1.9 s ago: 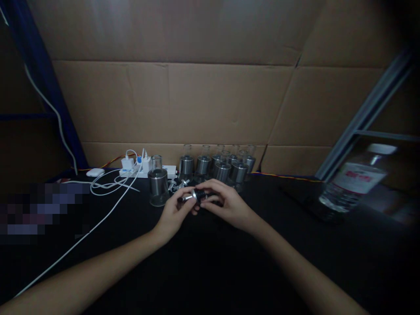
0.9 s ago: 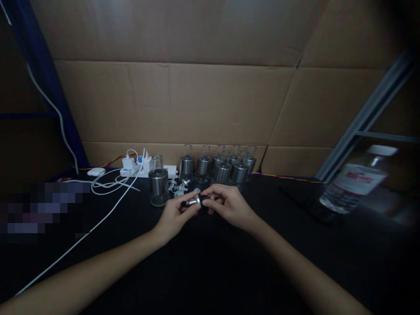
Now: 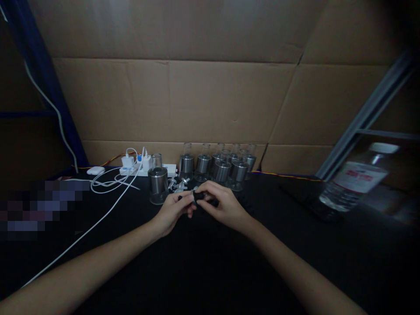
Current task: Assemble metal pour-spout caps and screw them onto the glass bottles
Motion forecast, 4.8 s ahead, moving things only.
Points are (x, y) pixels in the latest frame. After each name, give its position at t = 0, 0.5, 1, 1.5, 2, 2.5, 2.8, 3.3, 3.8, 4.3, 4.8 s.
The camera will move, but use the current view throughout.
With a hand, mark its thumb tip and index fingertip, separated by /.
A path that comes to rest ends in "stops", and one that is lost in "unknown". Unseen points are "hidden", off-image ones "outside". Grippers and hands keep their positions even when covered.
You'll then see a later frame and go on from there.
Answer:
left hand: (195, 196)/(200, 200) (197, 196)/(201, 202) (199, 202)/(204, 202) (200, 207)/(202, 193) (195, 198)/(202, 192) (195, 195)/(203, 199) (193, 195)/(200, 202) (191, 193)/(197, 202) (191, 192)/(199, 192) (195, 196)/(201, 186) (196, 198)/(201, 189)
right hand: (201, 201)/(196, 195) (205, 201)/(201, 197) (203, 202)/(203, 199) (201, 203)/(203, 198) (202, 201)/(197, 195) (200, 203)/(197, 197) (201, 199)/(198, 197) (210, 193)/(210, 197) (197, 196)/(198, 194) (200, 195)/(201, 193) (201, 195)/(200, 194)

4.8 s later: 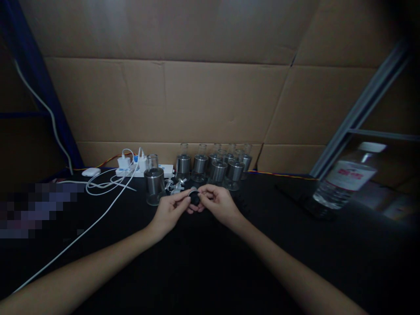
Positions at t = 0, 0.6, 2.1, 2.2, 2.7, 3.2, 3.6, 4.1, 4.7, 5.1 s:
metal pour-spout cap with black base: (194, 198) (206, 186) (208, 164) (205, 167) (195, 169) (193, 169) (192, 170) (192, 174) (193, 174) (198, 174)
glass bottle with steel sleeve: (154, 182) (156, 179) (189, 217) (188, 217) (189, 217) (189, 218) (189, 218) (188, 220) (189, 220) (193, 216)
left hand: (193, 199)/(197, 189) (170, 180)/(163, 163) (196, 197)/(200, 192) (196, 197)/(200, 192) (196, 197)/(200, 192) (195, 197)/(200, 190) (195, 196)/(200, 189) (195, 196)/(200, 189) (195, 195)/(199, 187) (200, 211)/(195, 188)
right hand: (197, 195)/(196, 195) (208, 186)/(209, 186) (213, 176)/(211, 166) (209, 177)/(205, 168) (206, 180)/(192, 173) (205, 178)/(192, 171) (205, 182)/(190, 174) (202, 187)/(191, 176) (191, 189)/(190, 176) (191, 199)/(197, 177)

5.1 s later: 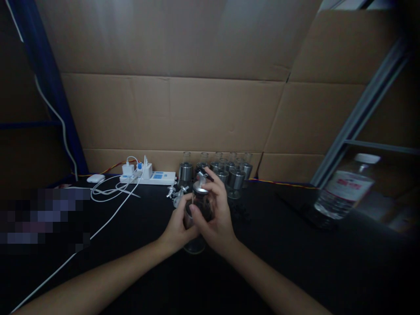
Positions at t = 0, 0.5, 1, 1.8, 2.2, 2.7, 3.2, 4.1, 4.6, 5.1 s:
metal pour-spout cap with black base: (201, 184) (212, 184) (216, 185) (290, 163) (273, 162) (273, 153) stops
glass bottle with steel sleeve: (196, 225) (205, 222) (207, 222) (273, 192) (262, 187) (265, 181) (263, 175) stops
bare metal pour spout: hidden (184, 210) (184, 210) (184, 210) (184, 210) (184, 210) (184, 210) (184, 210) (190, 216) (197, 223)
left hand: (203, 219)/(198, 197) (209, 237)/(205, 197) (210, 236)/(204, 195) (209, 239)/(220, 210) (209, 244)/(224, 218) (209, 246)/(225, 222) (210, 247)/(226, 224) (211, 249)/(222, 242) (186, 212)/(196, 207) (196, 221)/(207, 215)
right hand: (195, 207)/(201, 186) (199, 205)/(213, 184) (204, 202)/(215, 186) (274, 173)/(288, 163) (259, 176)/(280, 164) (258, 187)/(276, 182) (262, 190)/(260, 188) (256, 193)/(258, 195) (221, 190)/(223, 198) (224, 243)/(219, 234)

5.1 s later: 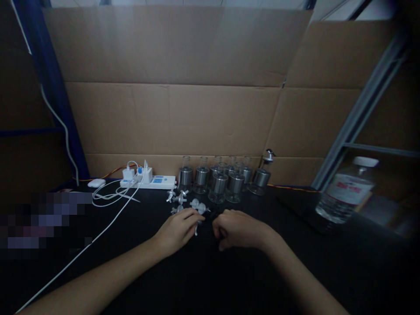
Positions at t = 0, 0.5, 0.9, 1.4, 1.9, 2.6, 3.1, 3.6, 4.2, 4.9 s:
bare metal pour spout: (196, 227) (199, 224) (198, 225) (196, 216) (197, 219) (199, 228) (196, 214) (194, 216) (194, 221) (197, 222)
small black spout lid: hidden (206, 216) (205, 215) (201, 211) (201, 215) (204, 225) (201, 215) (204, 212) (208, 208) (205, 203)
left hand: (195, 226)/(207, 220) (193, 229)/(209, 224) (199, 230)/(204, 226) (198, 219)/(202, 217) (198, 219)/(202, 217) (200, 230)/(207, 230) (197, 217)/(201, 215) (196, 215)/(199, 211) (198, 224)/(201, 218) (202, 226)/(200, 220)
right hand: (224, 249)/(219, 239) (219, 231)/(214, 230) (211, 215)/(205, 216) (204, 213)/(202, 212) (202, 220)/(203, 216) (203, 235)/(207, 227) (204, 213)/(208, 213) (217, 222)/(222, 222) (212, 210)/(210, 211) (209, 205)/(204, 204)

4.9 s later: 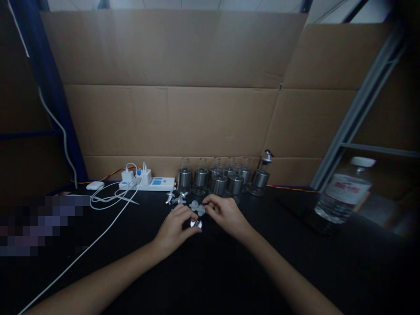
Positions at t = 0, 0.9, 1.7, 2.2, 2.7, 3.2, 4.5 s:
bare metal pour spout: (196, 224) (191, 220) (188, 215) stops
small black spout lid: (204, 205) (200, 207) (195, 210) stops
left hand: (202, 228)/(199, 222) (200, 222)/(200, 220) (194, 215)/(197, 210) (195, 216)/(196, 214) (194, 214)/(195, 213) (194, 215)/(195, 213) (194, 214)/(194, 208)
right hand: (208, 206)/(203, 205) (203, 208)/(197, 207) (197, 211)/(197, 209) (195, 214)/(199, 210) (197, 211)/(197, 208) (196, 214)/(195, 209) (197, 209)/(198, 207)

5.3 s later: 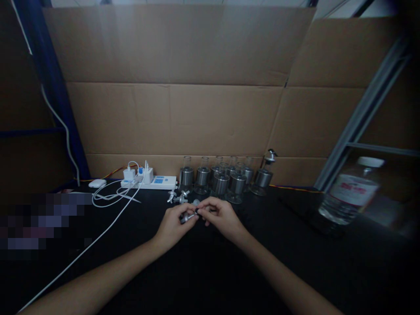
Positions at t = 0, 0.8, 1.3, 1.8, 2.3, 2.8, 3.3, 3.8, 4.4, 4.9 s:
left hand: (196, 216)/(199, 211) (196, 215)/(196, 207) (193, 211)/(191, 203) (193, 210)/(191, 202) (193, 209)/(191, 201) (192, 209)/(191, 201) (193, 209)/(191, 202) (194, 210)/(192, 204) stops
right hand: (197, 211)/(198, 209) (198, 209)/(199, 208) (196, 217)/(193, 202) (196, 216)/(192, 202) (195, 214)/(192, 201) (195, 214)/(191, 198) (195, 214)/(190, 199) (198, 219)/(191, 203) (196, 221)/(192, 208) (197, 220)/(190, 208)

